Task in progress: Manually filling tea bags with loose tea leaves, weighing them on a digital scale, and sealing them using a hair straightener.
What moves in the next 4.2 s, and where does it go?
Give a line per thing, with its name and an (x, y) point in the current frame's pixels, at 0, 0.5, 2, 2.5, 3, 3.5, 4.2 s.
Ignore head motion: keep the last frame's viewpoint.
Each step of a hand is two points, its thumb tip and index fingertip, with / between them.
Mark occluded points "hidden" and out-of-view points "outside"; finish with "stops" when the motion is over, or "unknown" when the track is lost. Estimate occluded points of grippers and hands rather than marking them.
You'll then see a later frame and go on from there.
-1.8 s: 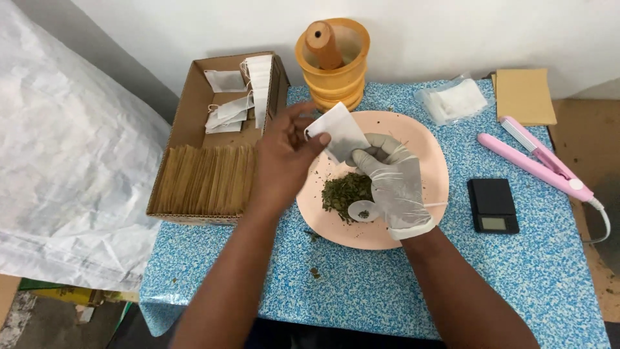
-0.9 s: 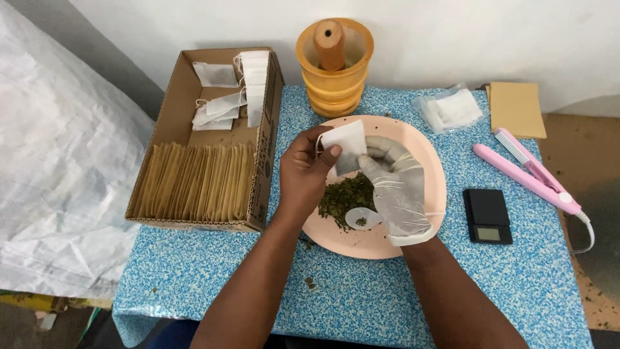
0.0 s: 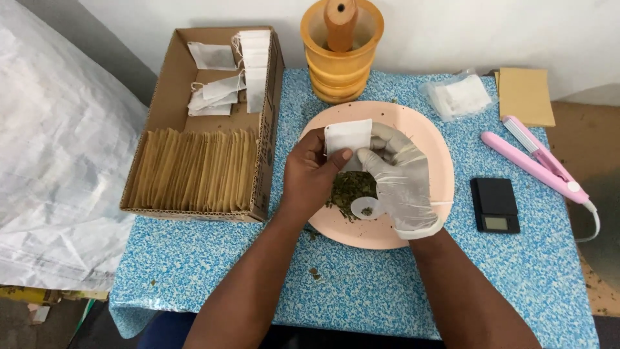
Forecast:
white tea bag: (348, 142) (339, 140) (338, 144) (352, 152) (399, 195) (413, 193) (412, 192)
left hand: (349, 148)/(345, 133) (341, 145)/(338, 134) (337, 149)/(340, 145) (354, 156)/(355, 146) (394, 198)/(394, 188) (391, 185)/(390, 180) (403, 197)/(395, 187)
right hand: (355, 148)/(362, 126) (493, 142)/(482, 135) (537, 234)/(518, 206) (534, 211)/(540, 187) (408, 216)/(416, 191) (417, 207)/(423, 187) (412, 207)/(418, 185)

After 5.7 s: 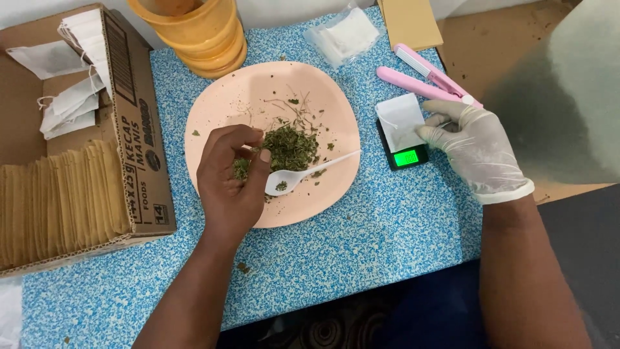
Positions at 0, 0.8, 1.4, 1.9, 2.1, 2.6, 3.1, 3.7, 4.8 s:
white tea bag: (401, 122) (401, 124) (401, 124) (401, 124) (401, 124) (401, 124) (401, 124) (409, 112) (222, 127)
left hand: (262, 150)/(262, 137) (257, 149)/(257, 134) (258, 149)/(258, 134) (259, 150)/(260, 135) (259, 149)/(260, 136) (259, 149)/(261, 135) (257, 148)/(260, 137) (251, 144)/(252, 131) (204, 125)/(211, 118)
right hand: (417, 135)/(417, 102) (431, 121)/(424, 106) (429, 121)/(424, 106) (427, 121)/(424, 106) (427, 122)/(424, 105) (426, 121)/(422, 106) (419, 117)/(421, 107) (433, 121)/(436, 96) (295, 166)/(298, 140)

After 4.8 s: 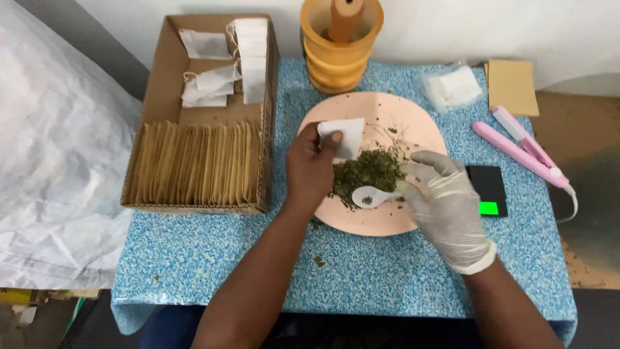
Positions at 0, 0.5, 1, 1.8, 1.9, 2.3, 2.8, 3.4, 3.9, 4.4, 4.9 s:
white tea bag: (342, 138) (351, 146) (356, 150) (373, 162) (372, 160) (375, 149) (380, 147) stops
white plastic spoon: (387, 196) (389, 193) (411, 154) (405, 155) (405, 156) (419, 145) (416, 148) (412, 153) stops
left hand: (332, 133)/(335, 128) (337, 137)/(345, 136) (344, 146)/(346, 150) (361, 157)/(365, 144) (365, 158)/(366, 135) (359, 157)/(349, 121) (359, 153)/(356, 135) (361, 156)/(360, 137) (361, 154)/(358, 135) stops
right hand: (393, 187)/(403, 166) (400, 200)/(403, 191) (428, 164)/(432, 154) (471, 150)/(439, 166) (455, 159)/(440, 161) (436, 148)/(434, 150) (436, 149)/(437, 150) (417, 155)/(417, 148) (417, 158)/(417, 149) stops

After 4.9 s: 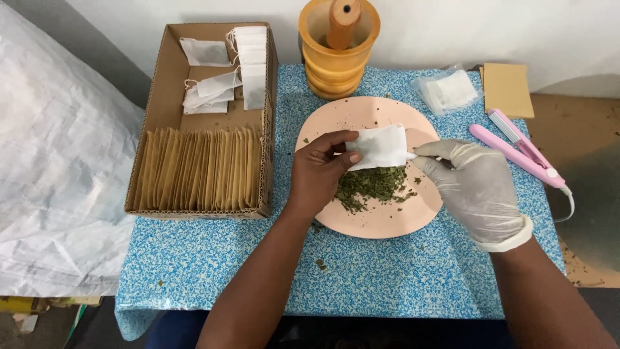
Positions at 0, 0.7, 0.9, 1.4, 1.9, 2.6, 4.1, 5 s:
white tea bag: (377, 148) (377, 150) (377, 150) (379, 152) (376, 150) (358, 131) (371, 152) (353, 144)
white plastic spoon: (410, 156) (407, 158) (409, 159) (409, 161) (408, 160) (432, 148) (380, 189) (380, 189)
left hand: (357, 156)/(354, 136) (358, 159)/(356, 139) (358, 159)/(355, 138) (359, 160)/(356, 138) (357, 158)/(352, 135) (341, 144)/(330, 127) (362, 153)/(367, 142) (346, 147)/(350, 142)
right hand: (415, 162)/(416, 151) (411, 163)/(407, 156) (412, 167)/(412, 154) (409, 168)/(408, 156) (411, 167)/(410, 155) (446, 158)/(446, 148) (400, 159)/(404, 144) (495, 184)/(492, 164)

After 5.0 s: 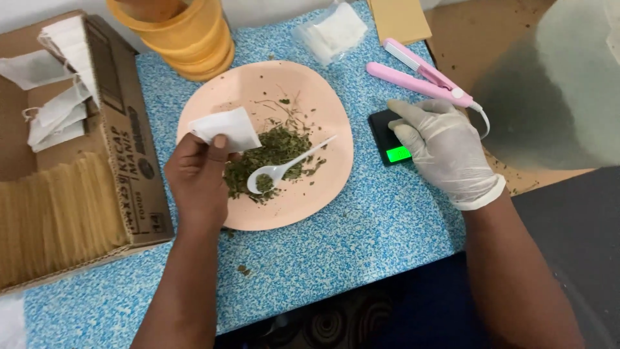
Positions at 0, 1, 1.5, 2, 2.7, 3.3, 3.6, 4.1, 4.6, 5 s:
white tea bag: (227, 131) (232, 133) (254, 144) (249, 142) (251, 143) (277, 157) (287, 162) (310, 145) (400, 105) (397, 116)
left hand: (218, 138)/(224, 129) (227, 141)/(229, 142) (248, 150)/(250, 138) (243, 149)/(246, 137) (246, 150)/(248, 137) (274, 162)/(274, 142) (281, 166)/(284, 154) (291, 171)/(292, 150) (274, 164)/(273, 146) (273, 164)/(274, 147)
right hand: (396, 125)/(391, 103) (419, 114)/(397, 82) (294, 211)/(289, 195) (368, 153)/(349, 141) (423, 141)/(414, 117) (324, 180)/(313, 155) (306, 178)/(305, 157) (319, 164)/(320, 146) (414, 124)/(410, 96) (414, 127)/(410, 93)

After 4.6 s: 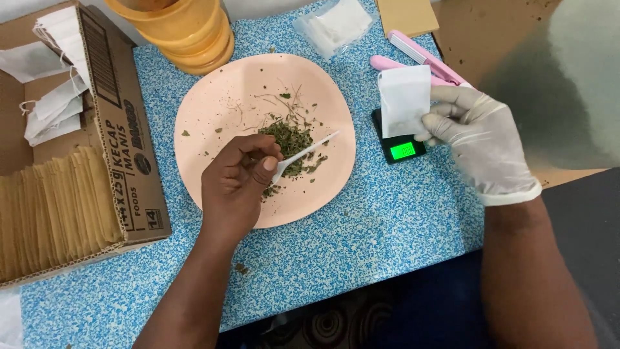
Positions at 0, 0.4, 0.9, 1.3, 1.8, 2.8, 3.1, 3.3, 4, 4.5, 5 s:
white tea bag: (405, 101) (402, 112) (397, 119) stops
right hand: (420, 121)/(415, 92) (420, 124)/(416, 88) (423, 120)/(422, 99) (437, 105)/(431, 92) (435, 108)/(430, 94) (435, 108)/(430, 94) (434, 108)/(430, 96) (434, 107)/(430, 95) (417, 119)/(423, 102) (416, 120)/(421, 101) (418, 125)/(420, 104)

